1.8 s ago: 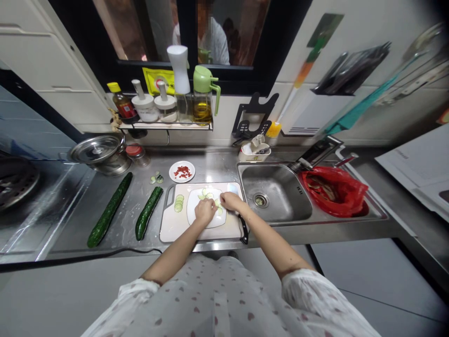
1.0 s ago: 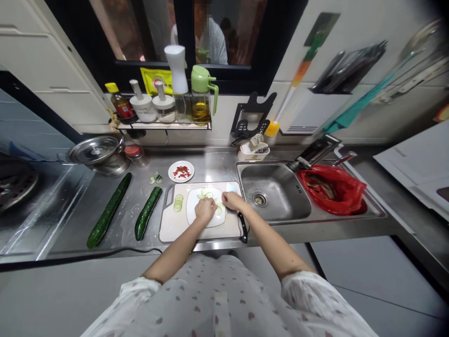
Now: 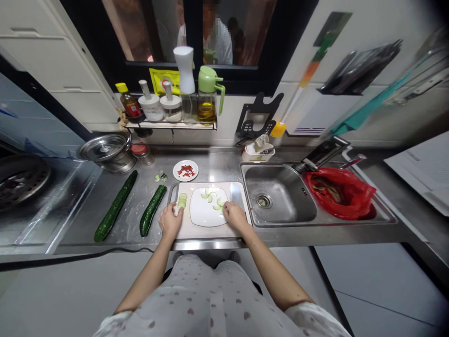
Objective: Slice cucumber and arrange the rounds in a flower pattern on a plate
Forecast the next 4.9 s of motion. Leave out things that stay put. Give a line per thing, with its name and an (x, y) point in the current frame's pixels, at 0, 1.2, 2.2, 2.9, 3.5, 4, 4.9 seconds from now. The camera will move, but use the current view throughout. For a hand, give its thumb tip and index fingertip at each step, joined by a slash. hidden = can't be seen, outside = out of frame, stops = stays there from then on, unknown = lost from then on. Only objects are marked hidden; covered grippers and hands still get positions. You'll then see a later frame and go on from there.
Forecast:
thin cucumber slice: (181, 206) (198, 209) (203, 207) (205, 210) (206, 212) (207, 212) (206, 219)
left hand: (181, 209)/(176, 205) (199, 208)/(196, 207) (204, 206)/(199, 197) (208, 211)/(205, 201) (206, 214)/(205, 206) (205, 214)/(206, 207) (204, 214)/(206, 210)
right hand: (225, 209)/(224, 209) (201, 207)/(199, 207) (208, 208)/(206, 210) (208, 212)/(209, 215) (209, 215)/(208, 218) (210, 215)/(210, 219) (208, 221)/(208, 219)

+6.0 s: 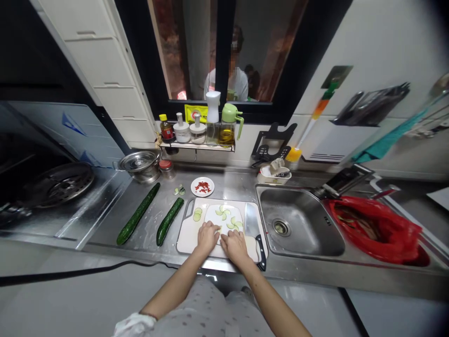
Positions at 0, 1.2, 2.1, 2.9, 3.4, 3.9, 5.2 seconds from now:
thin cucumber slice: (196, 217) (196, 217) (219, 228) (220, 222) (218, 217) (220, 219) (220, 230)
left hand: (217, 231)/(220, 228) (196, 219)/(193, 218) (220, 228)/(218, 226) (220, 220)/(218, 218) (217, 212)/(218, 213) (220, 222)/(218, 214) (214, 234)/(217, 230)
right hand: (222, 238)/(223, 239) (230, 234)/(228, 233) (223, 228)/(219, 226) (224, 220)/(222, 222) (220, 217)/(219, 219) (222, 222)/(222, 224) (226, 227)/(223, 227)

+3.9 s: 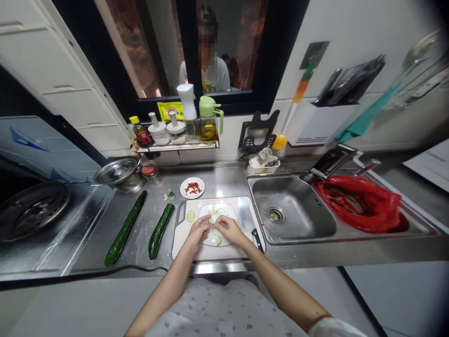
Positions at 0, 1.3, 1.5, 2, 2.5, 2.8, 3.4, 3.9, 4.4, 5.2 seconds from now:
thin cucumber slice: (213, 221) (215, 232) (215, 232) (215, 234) (216, 234) (217, 234) (217, 235) (213, 237) stops
left hand: (213, 224)/(211, 215) (209, 236)/(211, 232) (209, 238)/(212, 234) (209, 238)/(212, 235) (214, 234)/(212, 234) (214, 233)/(212, 234) (214, 233)/(212, 234) (214, 233)/(212, 233) (195, 221)/(193, 219) (188, 220)/(187, 217)
right hand: (216, 223)/(216, 226) (220, 227)/(217, 228) (220, 229)/(218, 229) (220, 230)/(218, 231) (222, 228)/(220, 228) (224, 229)/(223, 229) (225, 230)/(223, 230) (227, 231)/(226, 232) (233, 232)/(230, 231) (234, 233)/(231, 233)

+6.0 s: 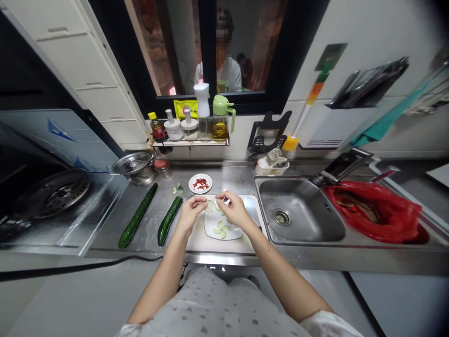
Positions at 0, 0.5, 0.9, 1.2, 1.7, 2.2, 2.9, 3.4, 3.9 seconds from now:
thin cucumber slice: (210, 204) (211, 202) (212, 206) (210, 203) (210, 211) (209, 213) stops
left hand: (208, 203)/(206, 200) (208, 199)/(205, 197) (212, 202)/(210, 197) (212, 204)/(208, 195) (211, 209)/(207, 202) (207, 214)/(208, 208) stops
right hand: (219, 200)/(216, 200) (215, 199)/(215, 203) (215, 203)/(215, 207) (214, 205)/(215, 210) (213, 212)/(211, 214) (212, 215)/(211, 217) (215, 213)/(213, 213) (214, 219)/(212, 218) (213, 221)/(213, 219)

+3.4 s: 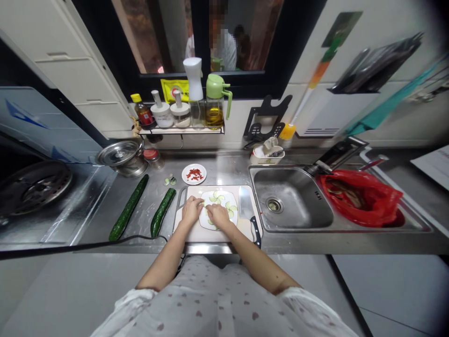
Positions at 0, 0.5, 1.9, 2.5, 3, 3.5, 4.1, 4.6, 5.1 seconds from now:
thin cucumber slice: hidden hidden hidden hidden (192, 199) (192, 199) (193, 201) (207, 201) (209, 202)
left hand: (202, 204)/(203, 200) (203, 204)/(204, 200) (204, 205)/(206, 202) (205, 205)/(206, 201) (188, 205)/(187, 200) (192, 201)/(189, 196) (190, 200)/(190, 198) (205, 200)/(202, 195) (203, 194)/(208, 200)
right hand: (209, 210)/(207, 209) (208, 212)/(208, 210) (209, 212)/(208, 209) (209, 211)/(206, 208) (222, 209)/(219, 208) (229, 210)/(225, 209) (229, 212)/(226, 212) (217, 201)/(216, 198) (213, 197)/(213, 200)

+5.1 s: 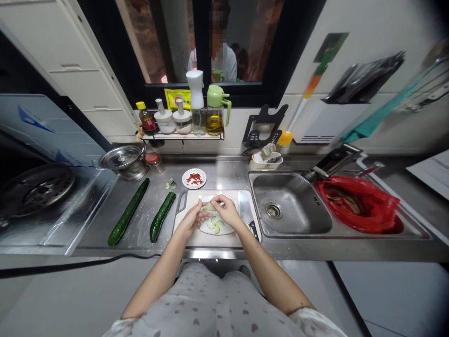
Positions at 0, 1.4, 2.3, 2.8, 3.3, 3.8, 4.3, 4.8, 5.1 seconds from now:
left hand: (203, 198)/(208, 204) (208, 205)/(203, 194) (201, 212)/(202, 208) (200, 211)/(203, 208) (201, 211)/(202, 207) (202, 209)/(201, 206) stops
right hand: (212, 201)/(212, 203) (209, 205)/(211, 207) (209, 210)/(207, 208) (210, 208)/(207, 208) (210, 209)/(209, 208) (214, 203)/(213, 203) (211, 209)/(209, 210) stops

